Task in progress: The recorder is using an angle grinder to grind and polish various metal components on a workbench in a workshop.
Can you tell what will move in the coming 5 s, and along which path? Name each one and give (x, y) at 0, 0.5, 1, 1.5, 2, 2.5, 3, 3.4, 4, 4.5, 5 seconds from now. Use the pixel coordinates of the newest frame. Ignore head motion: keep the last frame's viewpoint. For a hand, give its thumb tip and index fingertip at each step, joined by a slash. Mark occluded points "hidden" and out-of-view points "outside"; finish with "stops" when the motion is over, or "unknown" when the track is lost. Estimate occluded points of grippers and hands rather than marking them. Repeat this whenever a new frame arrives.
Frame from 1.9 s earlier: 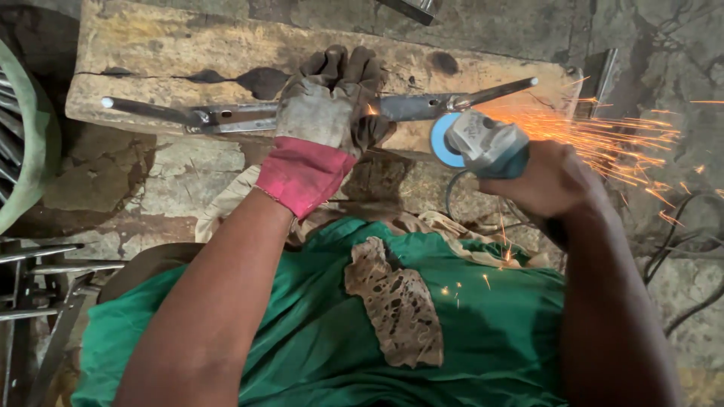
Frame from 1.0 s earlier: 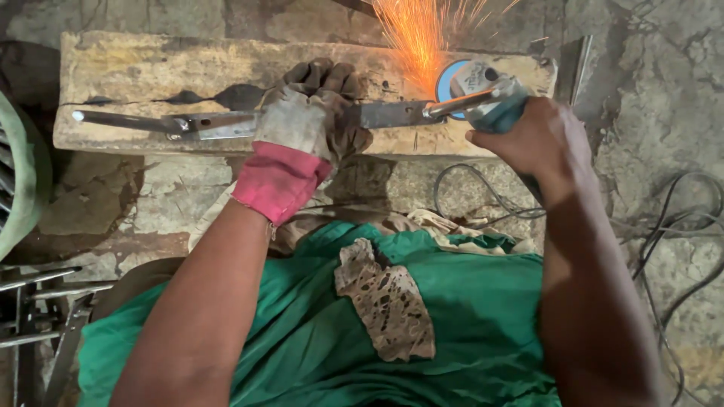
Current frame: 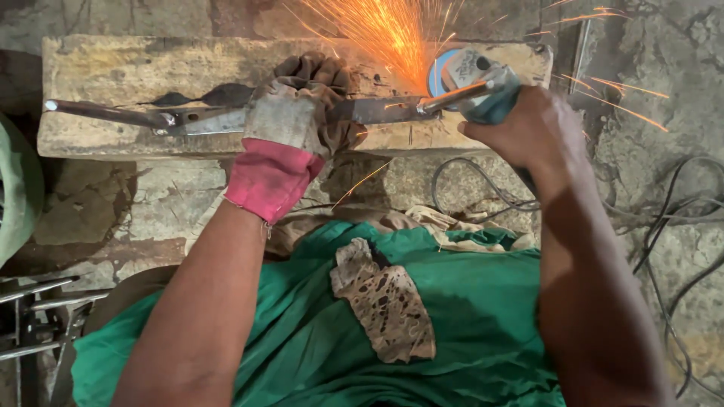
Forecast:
teal angle grinder with blue disc: (493, 106) (493, 102) (489, 99) (502, 149) (503, 149) (589, 114) (580, 110) (545, 108) (473, 104) (479, 113) (477, 106)
flat steel bar with two welded rods: (296, 118) (296, 114) (295, 112) (301, 110) (305, 111) (338, 113) (476, 115) (503, 86) (544, 47) (549, 46) (544, 42)
left hand: (347, 120)/(341, 84) (290, 73)/(313, 56) (348, 118)/(342, 76) (350, 119)/(345, 76) (358, 121)/(351, 74) (517, 109)/(496, 92) (563, 244)/(529, 250) (432, 112)/(419, 124) (416, 89)/(409, 95) (430, 96)/(424, 90) (432, 85)/(428, 79)
right hand: (467, 132)/(511, 115) (469, 129)/(512, 114) (466, 124)/(514, 110) (471, 174)/(504, 159) (476, 176)/(509, 157) (552, 124)/(595, 122) (545, 117)/(593, 101) (515, 124)/(557, 117) (452, 136)/(493, 123) (456, 145)/(495, 131) (448, 138)/(492, 127)

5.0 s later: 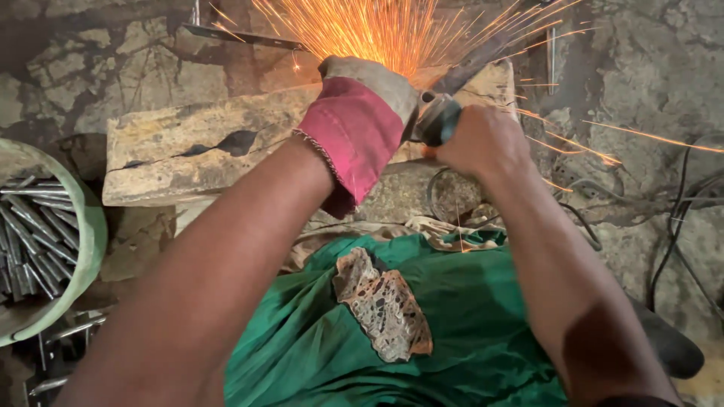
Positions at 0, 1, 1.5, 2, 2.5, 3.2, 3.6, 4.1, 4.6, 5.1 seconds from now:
teal angle grinder with blue disc: (445, 123) (436, 124) (438, 127) (438, 133) (443, 137) (437, 131) (438, 129) (431, 126) (435, 136) (430, 131)
flat steel bar with two welded rods: (475, 59) (478, 59) (478, 57) (457, 61) (450, 64) (436, 65) (430, 64) (431, 57) (425, 61) (432, 59)
left hand: (387, 114)/(388, 110) (388, 110)/(389, 107) (382, 129)/(385, 125) (370, 153)/(371, 146) (376, 140)/(375, 140) (371, 156)/(367, 151) (377, 156)/(374, 149) (374, 165)/(371, 157) (371, 167)/(365, 159) (383, 178)/(373, 163)
right hand: (423, 156)/(467, 139) (419, 154)/(459, 138) (418, 159)/(462, 140) (420, 166)/(461, 151) (424, 168)/(466, 155) (419, 164)/(461, 148) (417, 161)/(461, 149) (412, 158)/(454, 143) (415, 168)/(458, 155) (422, 161)/(455, 149)

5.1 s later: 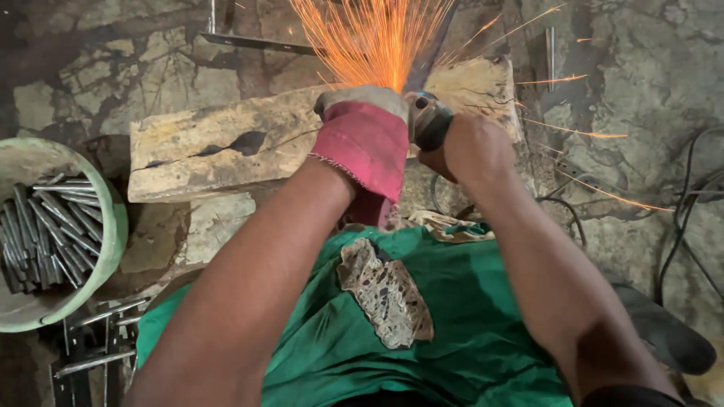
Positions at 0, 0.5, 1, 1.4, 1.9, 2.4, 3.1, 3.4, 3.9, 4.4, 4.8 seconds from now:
teal angle grinder with blue disc: (433, 125) (432, 126) (443, 134) (437, 124) (430, 129) (427, 133) (442, 165) (440, 168) (441, 133) (430, 122) (439, 156)
flat steel bar with two welded rods: (430, 54) (420, 56) (413, 55) (424, 51) (409, 52) (400, 56) (399, 59) (402, 58) (392, 53) (393, 52) (395, 58)
left hand: (385, 171)/(376, 158) (384, 169)/(376, 153) (382, 175)/(372, 154) (391, 169)/(381, 156) (383, 169)/(370, 153) (377, 172)/(362, 151) (386, 157)/(375, 144) (385, 168)/(376, 149) stops
right hand: (425, 155)/(458, 143) (418, 158)/(458, 143) (422, 162)/(470, 147) (416, 153)/(457, 141) (423, 154)/(451, 143) (417, 162)/(453, 148) (429, 197)/(449, 181) (429, 201)/(437, 185) (427, 163)/(471, 147) (416, 150)/(456, 137) (429, 189)/(469, 174)

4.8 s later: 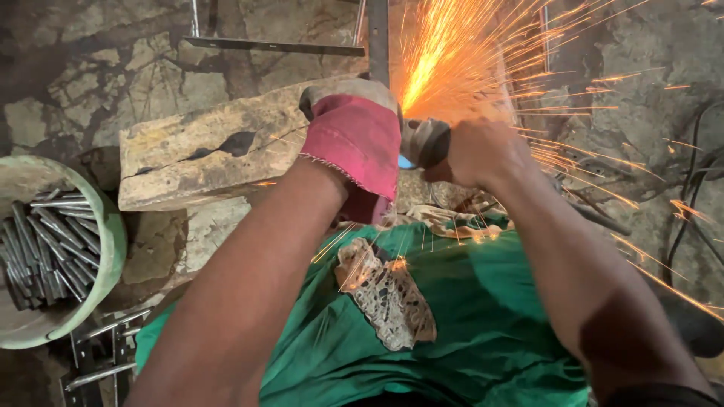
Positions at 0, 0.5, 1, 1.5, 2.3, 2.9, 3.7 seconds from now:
teal angle grinder with blue disc: (433, 145) (433, 149) (426, 114) (425, 121) (428, 126) (436, 122) (528, 65)
flat steel bar with two welded rods: (379, 47) (382, 47) (375, 41) (366, 41) (368, 46) (370, 41) (389, 87)
left hand: (374, 160)/(364, 145) (379, 155)/(370, 141) (369, 161)/(359, 143) (369, 146)/(358, 133) (364, 155)/(353, 141) (371, 155)/(361, 139) (353, 160)/(336, 164)
right hand: (424, 180)/(466, 161) (427, 183)/(462, 162) (412, 150)/(458, 129) (415, 152)/(456, 136) (413, 158)/(454, 142) (417, 151)/(454, 134) (504, 60)/(508, 56)

